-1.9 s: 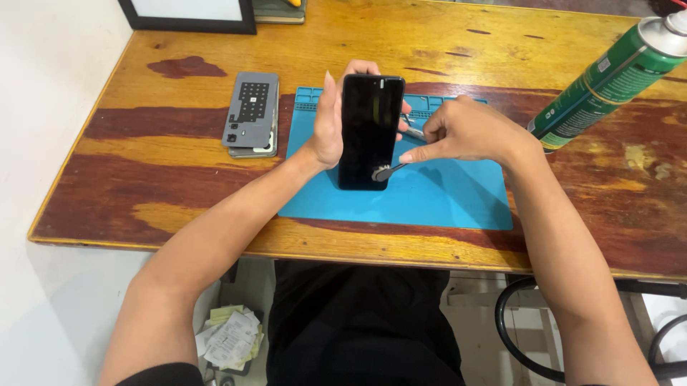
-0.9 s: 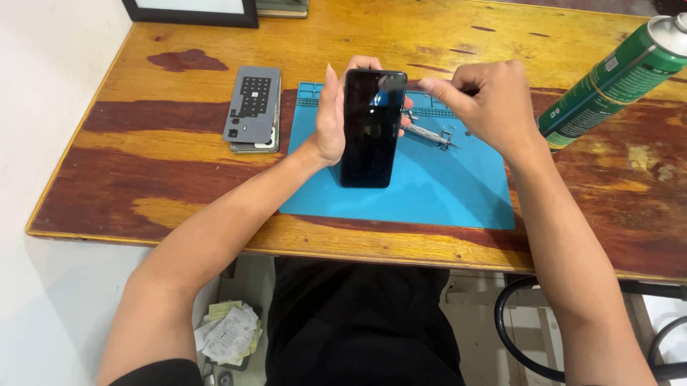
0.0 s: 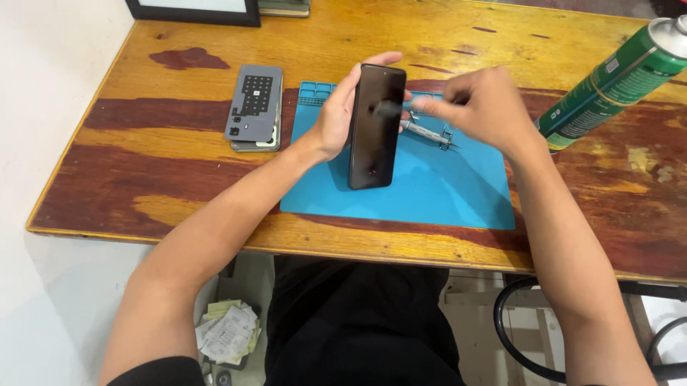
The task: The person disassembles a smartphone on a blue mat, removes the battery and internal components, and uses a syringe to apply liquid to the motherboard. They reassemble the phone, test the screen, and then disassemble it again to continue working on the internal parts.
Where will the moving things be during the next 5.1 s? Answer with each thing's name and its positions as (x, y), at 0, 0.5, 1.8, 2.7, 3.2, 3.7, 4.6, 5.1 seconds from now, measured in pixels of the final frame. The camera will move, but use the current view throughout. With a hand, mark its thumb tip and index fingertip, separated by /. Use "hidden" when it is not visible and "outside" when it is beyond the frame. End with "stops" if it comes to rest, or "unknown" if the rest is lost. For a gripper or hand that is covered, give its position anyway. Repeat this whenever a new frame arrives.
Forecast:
black smartphone with open back: (376, 127) (380, 131) (373, 130) (389, 134) (384, 129) (371, 132) (377, 125) (384, 121)
black-handled cleaning brush: (408, 106) (418, 85) (417, 146) (432, 118) (451, 142) (472, 161) stops
left hand: (356, 63)/(398, 54) (360, 67)/(405, 58) (352, 63)/(401, 56) (394, 82)/(383, 99) (375, 72)/(365, 96) (357, 66)/(351, 89) (353, 39)/(371, 78) (370, 58)/(378, 62)
right hand: (419, 108)/(447, 113) (424, 85)/(442, 108) (426, 145)/(459, 145) (437, 115)/(462, 115) (429, 130)/(450, 127) (425, 126)/(442, 122) (383, 180)/(385, 106) (394, 167)/(392, 103)

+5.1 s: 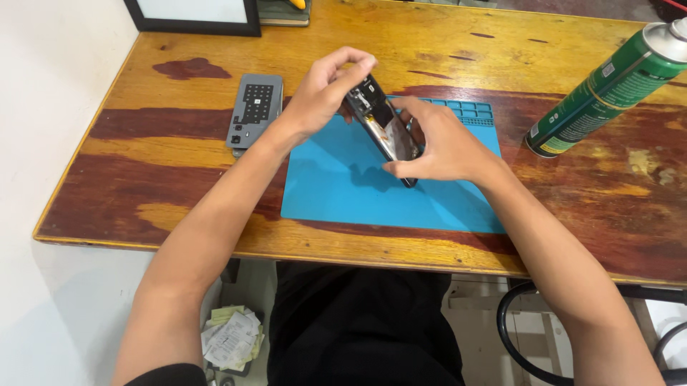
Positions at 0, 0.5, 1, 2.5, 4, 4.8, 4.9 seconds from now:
black smartphone with open back: (381, 125) (374, 127) (369, 142) (366, 158) (353, 139) (339, 138) (338, 140)
left hand: (367, 65)/(375, 68) (367, 74)/(361, 94) (358, 73)/(350, 94) (330, 73)/(348, 114) (318, 59)/(341, 99) (304, 63)/(335, 94) (304, 63)/(336, 95)
right hand: (392, 171)/(390, 108) (368, 170)/(386, 96) (380, 130)/(371, 112) (369, 149)/(360, 119) (375, 198)/(351, 114) (357, 195)/(341, 125) (352, 199)/(338, 121)

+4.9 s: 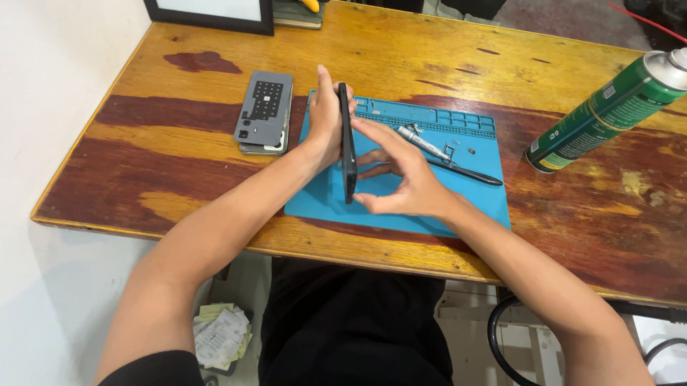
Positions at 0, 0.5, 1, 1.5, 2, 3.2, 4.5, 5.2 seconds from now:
black smartphone with open back: (348, 143) (343, 144) (344, 145) (345, 146) (346, 146) (371, 99) (379, 122) (392, 130)
left hand: (319, 66)/(347, 98) (319, 64)/(348, 99) (318, 64)/(347, 99) (322, 67)/(350, 102) (316, 67)/(348, 100) (323, 69)/(342, 74) (370, 69)/(358, 87) (395, 93)/(390, 78)
right hand: (360, 201)/(353, 124) (351, 205)/(339, 142) (352, 208)/(339, 144) (352, 209)/(342, 143) (354, 208)/(342, 145) (405, 132)/(425, 67) (393, 145)/(395, 117) (406, 138)/(408, 120)

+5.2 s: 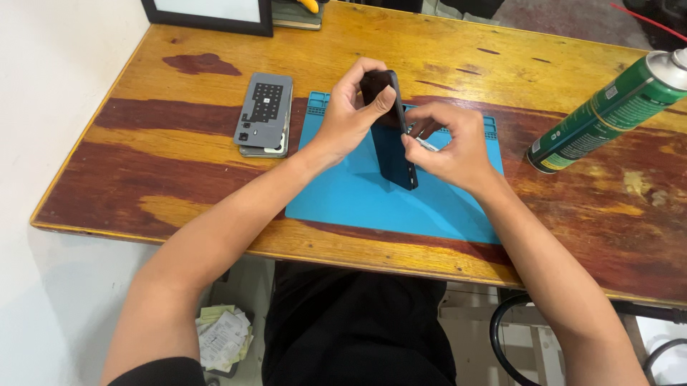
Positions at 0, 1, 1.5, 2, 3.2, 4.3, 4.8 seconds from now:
black smartphone with open back: (392, 131) (397, 135) (400, 139) (407, 146) (414, 133) (381, 112) (379, 127)
left hand: (395, 93)/(389, 79) (405, 104)/(400, 88) (411, 114)/(407, 102) (426, 136)/(421, 115) (426, 160)/(417, 107) (371, 81)/(373, 49) (357, 96)/(374, 62)
right hand: (406, 138)/(408, 120) (417, 123)/(418, 115) (422, 118)/(420, 101) (439, 100)/(437, 110) (438, 140)/(431, 121) (395, 130)/(387, 117) (385, 146)/(399, 131)

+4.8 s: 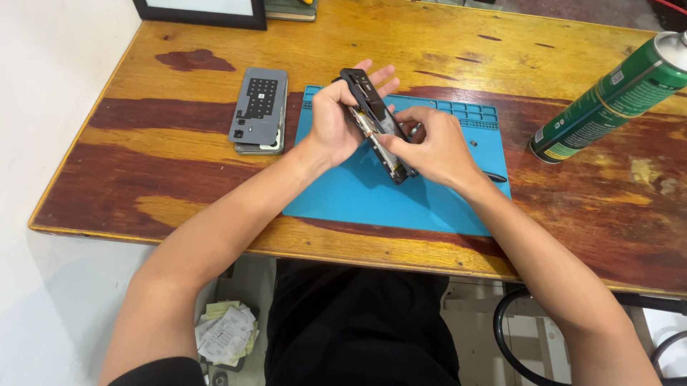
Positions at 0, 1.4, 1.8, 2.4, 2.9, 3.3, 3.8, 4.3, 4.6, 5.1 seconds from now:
black smartphone with open back: (377, 124) (393, 108) (394, 112) (404, 137) (406, 141) (404, 144) (405, 148) (406, 151) (408, 154) (408, 157)
left hand: (353, 93)/(370, 57) (370, 106)/(386, 77) (371, 109)/(386, 85) (383, 132)/(402, 111) (384, 140)/(408, 111) (388, 142)/(410, 116) (383, 142)/(404, 117) (387, 142)/(408, 118) stops
right hand: (383, 144)/(397, 128) (432, 92)/(427, 102) (429, 95)/(415, 77) (441, 114)/(415, 59) (444, 98)/(426, 81) (440, 102)/(431, 85) (446, 95)/(434, 86) (446, 94)/(440, 90) (455, 92)/(441, 91) (457, 89)/(446, 91)

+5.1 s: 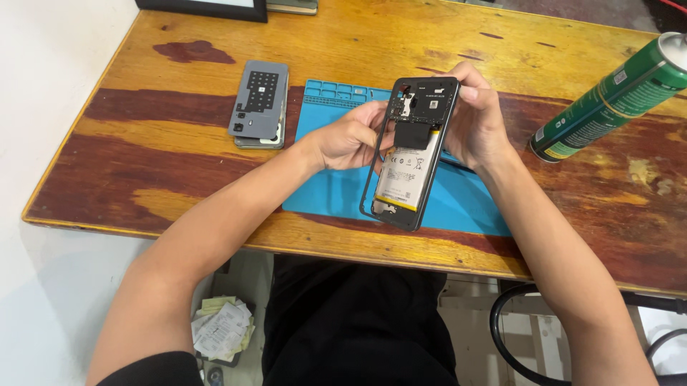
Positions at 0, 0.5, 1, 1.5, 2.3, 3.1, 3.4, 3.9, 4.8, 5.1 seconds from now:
black smartphone with open back: (413, 153) (413, 150) (413, 135) (408, 140) (413, 127) (389, 89) (386, 92) (378, 95) (373, 92) (379, 96)
left hand: (390, 143)/(416, 112) (392, 144)/(411, 111) (390, 134)/(410, 105) (390, 141)/(413, 109) (390, 134)/(407, 103) (385, 79)/(380, 68) (377, 77)/(373, 69) (347, 52)/(391, 60) (395, 82)/(399, 63) (400, 84)/(402, 64)
right hand: (465, 86)/(453, 88) (457, 92)/(440, 81) (452, 98)/(433, 70) (442, 111)/(427, 67) (446, 117)/(423, 56) (390, 149)/(409, 84) (412, 131)/(412, 84) (387, 142)/(413, 80) (405, 114)/(407, 114) (402, 120)/(415, 119)

